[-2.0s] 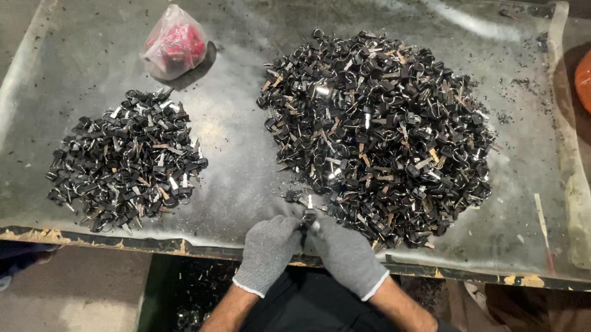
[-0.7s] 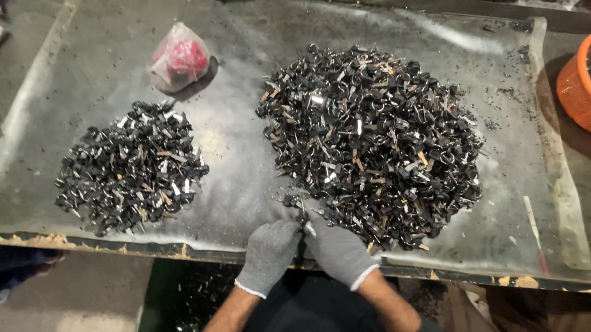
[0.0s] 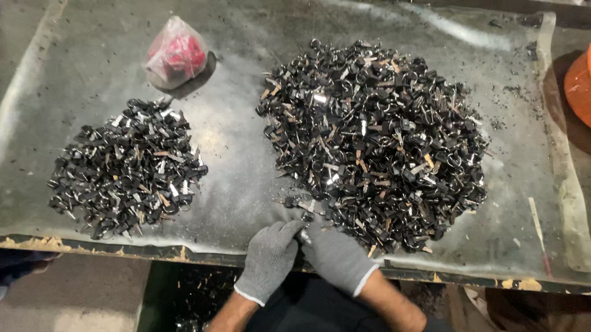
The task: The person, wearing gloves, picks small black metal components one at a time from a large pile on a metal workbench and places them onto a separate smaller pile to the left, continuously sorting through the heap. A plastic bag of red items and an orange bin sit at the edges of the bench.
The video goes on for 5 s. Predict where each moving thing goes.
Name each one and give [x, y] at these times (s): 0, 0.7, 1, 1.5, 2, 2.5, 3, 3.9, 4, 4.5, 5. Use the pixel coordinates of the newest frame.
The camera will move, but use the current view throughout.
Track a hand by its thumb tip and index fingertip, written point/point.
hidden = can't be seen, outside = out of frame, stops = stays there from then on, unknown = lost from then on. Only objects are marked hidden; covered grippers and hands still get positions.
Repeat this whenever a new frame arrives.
black-headed keys on a ring: [304, 222] [296, 232] [302, 228] [243, 216] hidden hidden hidden hidden hidden hidden hidden
black-headed keys on a ring: [292, 202] [292, 202] [292, 202] [292, 202] [308, 217] [300, 226] [301, 223] [299, 221] [301, 224] [301, 222] [307, 229]
small shiny metal tool: [305, 237] [307, 240] [314, 233] [315, 238] [309, 250] [311, 238] [309, 228] [306, 227] [309, 227] [305, 238] [316, 239]
left hand: [291, 238]/[297, 220] [295, 244]/[294, 245] [298, 242]/[296, 241] [260, 215]/[253, 212] [300, 227]/[298, 210] [291, 237]/[286, 220] [293, 240]/[293, 233] [291, 237]/[296, 227] [290, 237]/[294, 227] [290, 244]/[299, 224] [296, 241]/[291, 234]
right hand: [306, 247]/[312, 232] [309, 252]/[310, 210] [310, 244]/[315, 219] [315, 248]/[317, 215] [316, 263]/[319, 234] [312, 252]/[315, 215] [308, 244]/[315, 231] [318, 236]/[319, 219] [308, 238]/[310, 214] [317, 247]/[321, 241] [316, 256]/[323, 230]

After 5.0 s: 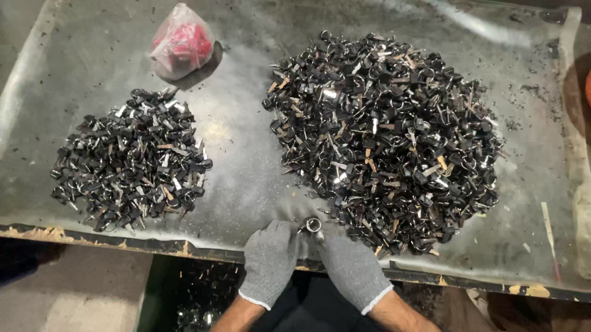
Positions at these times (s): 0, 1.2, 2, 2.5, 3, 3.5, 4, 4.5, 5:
black-headed keys on a ring: [311, 226] [298, 218] [309, 218] [305, 224] [304, 218] [306, 220] [307, 216] stops
small shiny metal tool: [319, 236] [321, 238] [313, 236] [305, 233] [308, 231] [311, 231] [314, 229] [307, 237] [310, 231]
left hand: [299, 237]/[294, 231] [293, 231]/[293, 215] [300, 237]/[296, 231] [294, 236]/[297, 227] [298, 235]/[297, 229] [296, 237]/[297, 229] [296, 235]/[297, 228] [293, 232]/[296, 217] [297, 237]/[293, 229]
right hand: [319, 253]/[327, 227] [317, 249]/[327, 232] [310, 248]/[320, 227] [317, 245]/[319, 233] [320, 236]/[319, 220] [317, 239]/[325, 235] [310, 242]/[319, 205] [316, 248]/[318, 222] [312, 237]/[317, 207]

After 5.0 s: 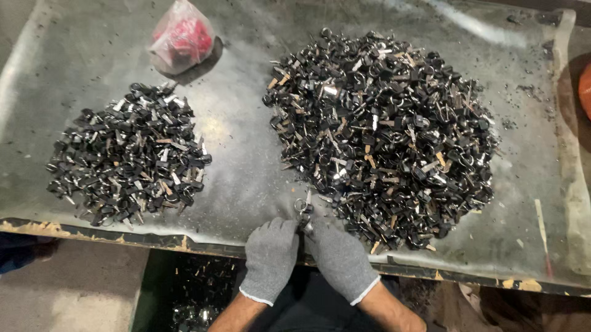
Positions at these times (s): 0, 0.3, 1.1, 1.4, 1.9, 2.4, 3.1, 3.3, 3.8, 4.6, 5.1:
black-headed keys on a ring: [305, 209] [307, 214] [278, 208] hidden hidden hidden hidden hidden hidden hidden hidden
black-headed keys on a ring: hidden hidden hidden hidden [302, 222] [307, 210] [305, 219] [309, 213] [309, 216] [300, 218] [303, 215]
left hand: [295, 234]/[292, 225] [295, 236]/[290, 234] [274, 215]/[266, 220] [323, 210]/[323, 197] [311, 235]/[305, 216] [297, 229]/[301, 219] [295, 232]/[298, 219] [293, 230]/[298, 221] [296, 231]/[299, 223] [293, 235]/[293, 213] [297, 232]/[292, 213]
right hand: [310, 234]/[315, 204] [311, 239]/[318, 228] [314, 241]/[326, 231] [315, 258]/[320, 243] [318, 249]/[328, 232] [315, 229]/[320, 191] [312, 238]/[311, 214] [317, 238]/[328, 220] [323, 234]/[329, 201] [321, 237]/[321, 206] [314, 234]/[331, 197]

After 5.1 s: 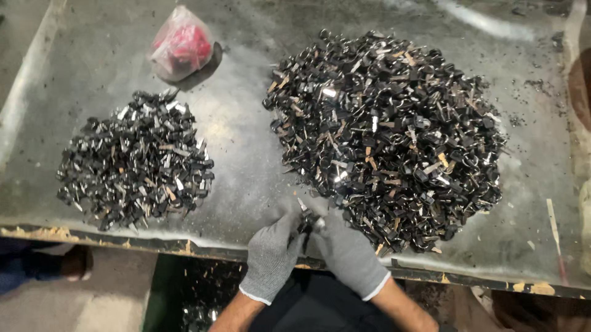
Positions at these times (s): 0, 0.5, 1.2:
small shiny metal tool: [319, 224] [313, 241] [316, 231]
left hand: [300, 235]/[295, 216] [304, 247]/[299, 243] [305, 238]/[299, 242]
right hand: [317, 237]/[335, 199] [328, 249]/[329, 217] [320, 239]/[330, 209]

